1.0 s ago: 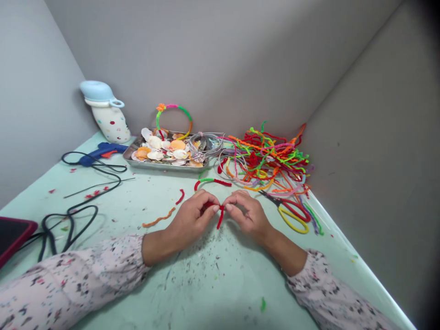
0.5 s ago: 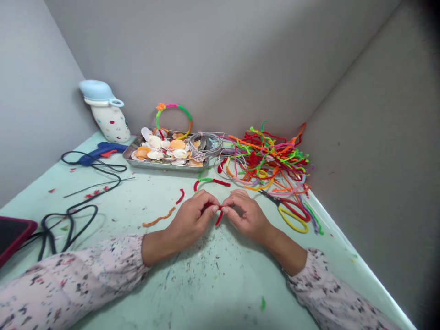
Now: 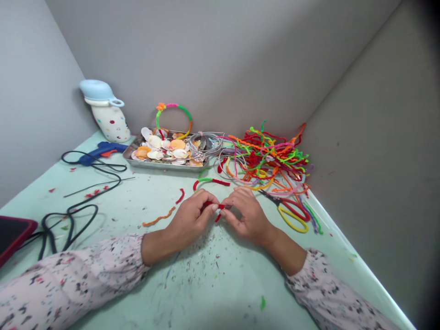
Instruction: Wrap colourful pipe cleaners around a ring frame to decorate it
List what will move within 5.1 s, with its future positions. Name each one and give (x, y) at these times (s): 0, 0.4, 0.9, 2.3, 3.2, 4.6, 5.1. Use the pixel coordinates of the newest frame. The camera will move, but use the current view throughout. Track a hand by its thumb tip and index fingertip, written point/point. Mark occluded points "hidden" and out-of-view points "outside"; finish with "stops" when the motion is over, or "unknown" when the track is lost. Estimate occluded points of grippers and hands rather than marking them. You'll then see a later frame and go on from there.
left hand: (216, 205)/(217, 209) (216, 204)/(217, 207) (216, 203)/(217, 207) (218, 216)/(219, 216) (219, 207)/(223, 212) (216, 204)/(214, 209) (216, 202)/(215, 205)
right hand: (222, 212)/(222, 209) (225, 208)/(220, 209) (222, 208)/(224, 199) (222, 205)/(222, 194) (227, 202)/(231, 200) (223, 213)/(213, 216) (225, 203)/(223, 202)

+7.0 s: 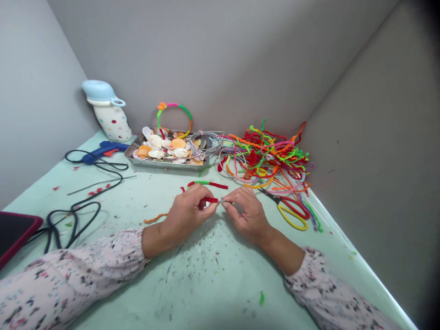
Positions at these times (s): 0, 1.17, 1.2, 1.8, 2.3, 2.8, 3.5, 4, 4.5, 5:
red and green wrapped ring frame: (208, 182) (217, 177) (217, 177) (215, 179) (214, 178) (214, 178) (213, 178) (212, 178) (214, 176) (209, 177)
left hand: (212, 202)/(211, 204) (217, 204)/(216, 201) (217, 204)/(216, 201) (216, 200)/(220, 199) (215, 200)/(222, 200) (219, 200)/(216, 203) (214, 203)/(214, 202) (212, 207)/(214, 206) (218, 205)/(215, 200) (215, 202)/(218, 198)

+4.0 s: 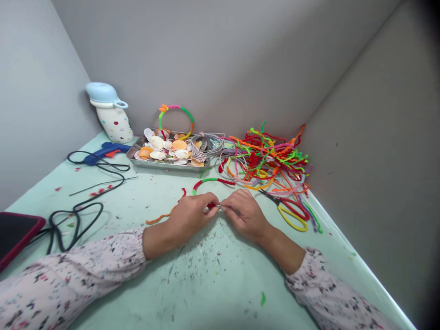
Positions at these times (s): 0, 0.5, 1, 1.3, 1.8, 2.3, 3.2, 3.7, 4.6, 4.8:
red and green wrapped ring frame: (214, 180) (215, 178) (211, 178) (209, 178) (208, 168) (208, 170) (218, 165) stops
short red pipe cleaner: (210, 206) (212, 201) (213, 199) (214, 200) (210, 204) (210, 200) (217, 189) (205, 204) (206, 197) (205, 197)
left hand: (214, 208)/(216, 207) (219, 206)/(217, 201) (217, 203)/(219, 200) (218, 204)/(222, 200) (222, 210)/(220, 197) (217, 203)/(220, 198) (208, 188)/(203, 164) (203, 175)/(206, 181) stops
right hand: (223, 208)/(220, 209) (224, 205)/(221, 206) (224, 204)/(221, 206) (225, 204)/(221, 208) (221, 209)/(219, 212) (222, 206)/(218, 206) (245, 183)/(241, 182) (241, 182)/(236, 183) (242, 181)/(239, 187) (242, 182)/(239, 187)

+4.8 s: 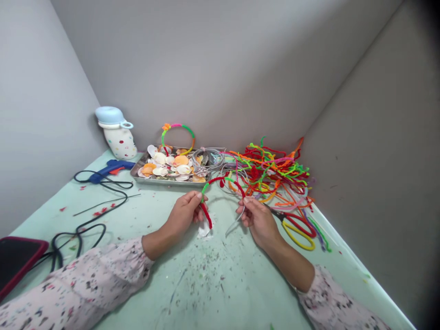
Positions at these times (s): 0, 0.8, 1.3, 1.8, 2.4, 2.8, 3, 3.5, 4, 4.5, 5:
red and green wrapped ring frame: (221, 179) (222, 176) (221, 176) (219, 178) (210, 184) (212, 188) stops
left hand: (204, 193)/(208, 201) (208, 197)/(208, 202) (208, 197)/(209, 197) (203, 197)/(200, 187) (222, 232)/(225, 228) stops
right hand: (244, 199)/(241, 204) (245, 198)/(240, 199) (243, 200)/(240, 201) (242, 200)/(239, 203) (230, 209)/(226, 216) (266, 181)/(263, 181) (265, 174)/(266, 179) (250, 182)/(245, 181) (285, 166)/(281, 169) (275, 179)/(271, 176) (268, 170)/(264, 170)

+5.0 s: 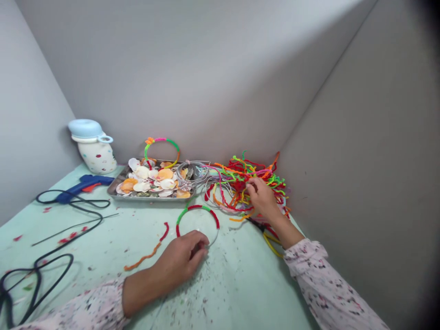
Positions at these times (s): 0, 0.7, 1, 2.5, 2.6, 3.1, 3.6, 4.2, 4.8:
tangled bunch of colourful pipe cleaners: (250, 176) (252, 180) (255, 178) (255, 150) (252, 154) (238, 161) (244, 155) stops
long green pipe cleaner: hidden hidden hidden (234, 165) (234, 167) (221, 162) (212, 159) (214, 162) (209, 157)
left hand: (204, 251)/(208, 249) (223, 228)/(229, 227) (238, 193)/(237, 195) (223, 167)/(223, 172) (222, 168)/(222, 173) (233, 177)/(240, 159) (224, 161)/(222, 158) stops
right hand: (248, 185)/(246, 185) (245, 198)/(243, 197) (244, 196)/(241, 196) (267, 159)/(263, 148) (263, 163)/(260, 153) (241, 173)/(239, 165) (268, 180)/(266, 182) (275, 174)/(271, 176) (269, 185)/(267, 184)

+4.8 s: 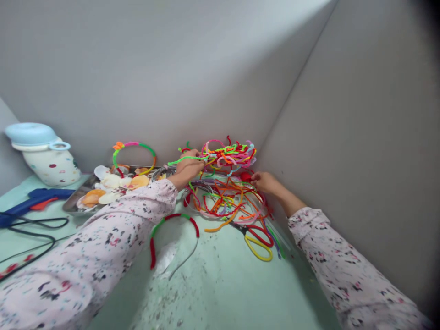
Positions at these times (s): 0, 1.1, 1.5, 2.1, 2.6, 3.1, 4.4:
tangled bunch of colourful pipe cleaners: (225, 154) (219, 173) (216, 173) (229, 166) (222, 183) stops
long green pipe cleaner: (186, 159) (206, 177) (214, 185) (188, 177) (203, 160) (227, 208) (226, 208)
left hand: (206, 161)/(204, 160) (211, 176)/(204, 180) (204, 191)/(203, 200) (159, 187)/(160, 197) (174, 202)/(180, 211) (183, 233)/(186, 253) (192, 245)/(190, 256)
right hand: (252, 183)/(251, 182) (230, 182)/(227, 174) (233, 181)/(231, 175) (241, 177)/(241, 172) (235, 181)/(233, 177) (211, 213)/(205, 218) (219, 208)/(212, 214)

